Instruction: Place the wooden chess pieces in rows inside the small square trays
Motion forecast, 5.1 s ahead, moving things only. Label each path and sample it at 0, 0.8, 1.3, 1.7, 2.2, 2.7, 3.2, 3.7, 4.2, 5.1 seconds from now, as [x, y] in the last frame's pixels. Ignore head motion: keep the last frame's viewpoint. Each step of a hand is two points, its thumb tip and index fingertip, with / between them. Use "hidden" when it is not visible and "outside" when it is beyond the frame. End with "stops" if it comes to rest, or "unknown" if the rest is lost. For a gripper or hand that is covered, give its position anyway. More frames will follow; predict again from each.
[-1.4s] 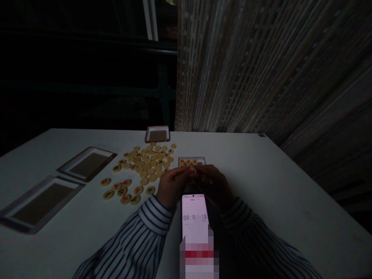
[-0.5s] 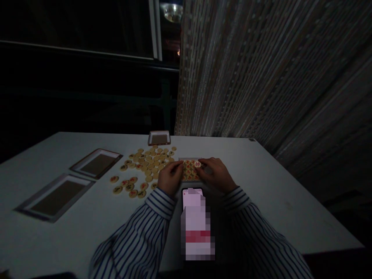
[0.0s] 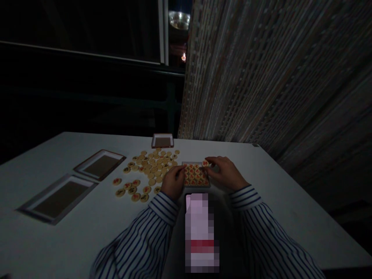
round wooden chess piece with red character: [206, 164] [205, 154] [204, 158] [203, 163] [203, 165] stops
right hand: [206, 168]/[205, 160] [206, 157]/[205, 152] [205, 161]/[203, 157] [203, 164]/[203, 162] stops

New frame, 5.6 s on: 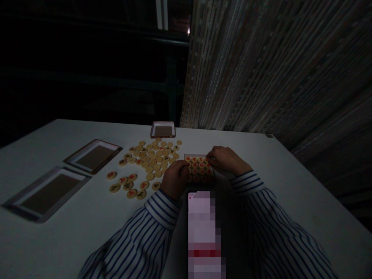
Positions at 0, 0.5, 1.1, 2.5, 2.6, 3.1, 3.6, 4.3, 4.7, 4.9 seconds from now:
left hand: [186, 168]/[190, 165] [186, 168]/[191, 165] [186, 168]/[190, 165] [191, 169]/[194, 166] [194, 172]/[197, 167] [204, 178]/[209, 170] stops
right hand: [210, 160]/[208, 158] [210, 160]/[207, 158] [210, 160]/[207, 158] [215, 161]/[211, 160] [220, 166]/[214, 163] [218, 183]/[214, 175] stops

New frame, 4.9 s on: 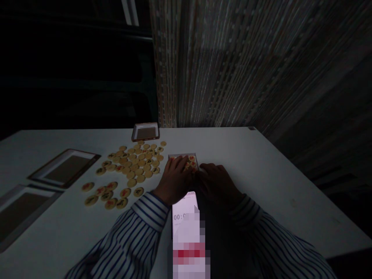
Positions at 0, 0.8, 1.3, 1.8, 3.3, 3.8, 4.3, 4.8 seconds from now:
left hand: [190, 177]/[194, 169] [189, 171]/[191, 163] [190, 171]/[192, 164] [189, 162]/[191, 158] [180, 157]/[182, 151] [168, 181]/[169, 171] [169, 184]/[172, 175] [170, 185]/[173, 176]
right hand: [199, 179]/[196, 173] [197, 174]/[195, 165] [197, 173]/[195, 166] [196, 169]/[194, 159] [204, 165]/[200, 161] [204, 175]/[200, 168] [200, 177]/[198, 171] [200, 176]/[198, 172]

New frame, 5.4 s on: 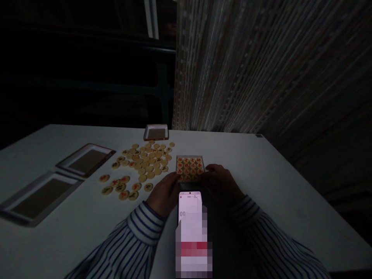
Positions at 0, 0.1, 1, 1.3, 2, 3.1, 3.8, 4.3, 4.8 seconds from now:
left hand: [178, 184]/[182, 176] [178, 184]/[182, 176] [178, 186]/[183, 175] [178, 186]/[184, 175] [179, 185]/[183, 175] [176, 181]/[179, 174] [179, 194]/[183, 188] [163, 201]/[167, 197] [164, 204]/[168, 197]
right hand: [206, 180]/[203, 176] [206, 180]/[202, 176] [205, 182]/[200, 176] [205, 182]/[199, 176] [204, 179]/[203, 173] [211, 172]/[210, 173] [213, 171]/[211, 172] [211, 172]/[209, 174] [210, 171]/[208, 172]

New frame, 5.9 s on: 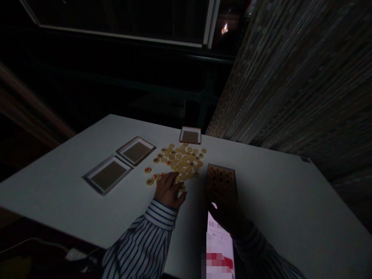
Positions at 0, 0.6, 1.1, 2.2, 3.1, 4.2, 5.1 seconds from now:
round wooden chess piece with black character: [183, 188] [182, 187] [184, 187] [201, 180] [217, 178] hidden hidden
left hand: [183, 192]/[183, 184] [182, 191]/[183, 184] [185, 190]/[186, 182] [204, 184]/[201, 176] [224, 183]/[218, 176] [224, 189]/[222, 186] [224, 188]/[225, 187]
right hand: [208, 197]/[203, 194] [210, 197]/[204, 192] [209, 197]/[205, 192] [220, 193]/[218, 194] [237, 187]/[234, 186] [230, 195]/[226, 190] [230, 195]/[228, 186]

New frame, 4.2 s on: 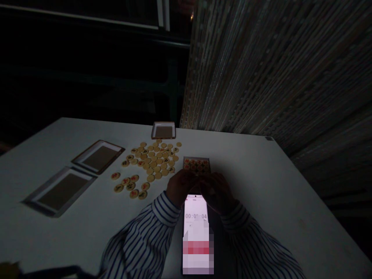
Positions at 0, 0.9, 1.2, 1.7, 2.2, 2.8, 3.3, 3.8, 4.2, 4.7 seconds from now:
left hand: [197, 179]/[195, 176] [197, 178]/[198, 177] [195, 178]/[197, 176] [184, 173]/[185, 170] [185, 174]/[185, 170] stops
right hand: [202, 184]/[198, 179] [202, 184]/[199, 175] [204, 183]/[201, 176] [211, 177]/[210, 173] [212, 180]/[211, 175] [210, 182]/[208, 178] stops

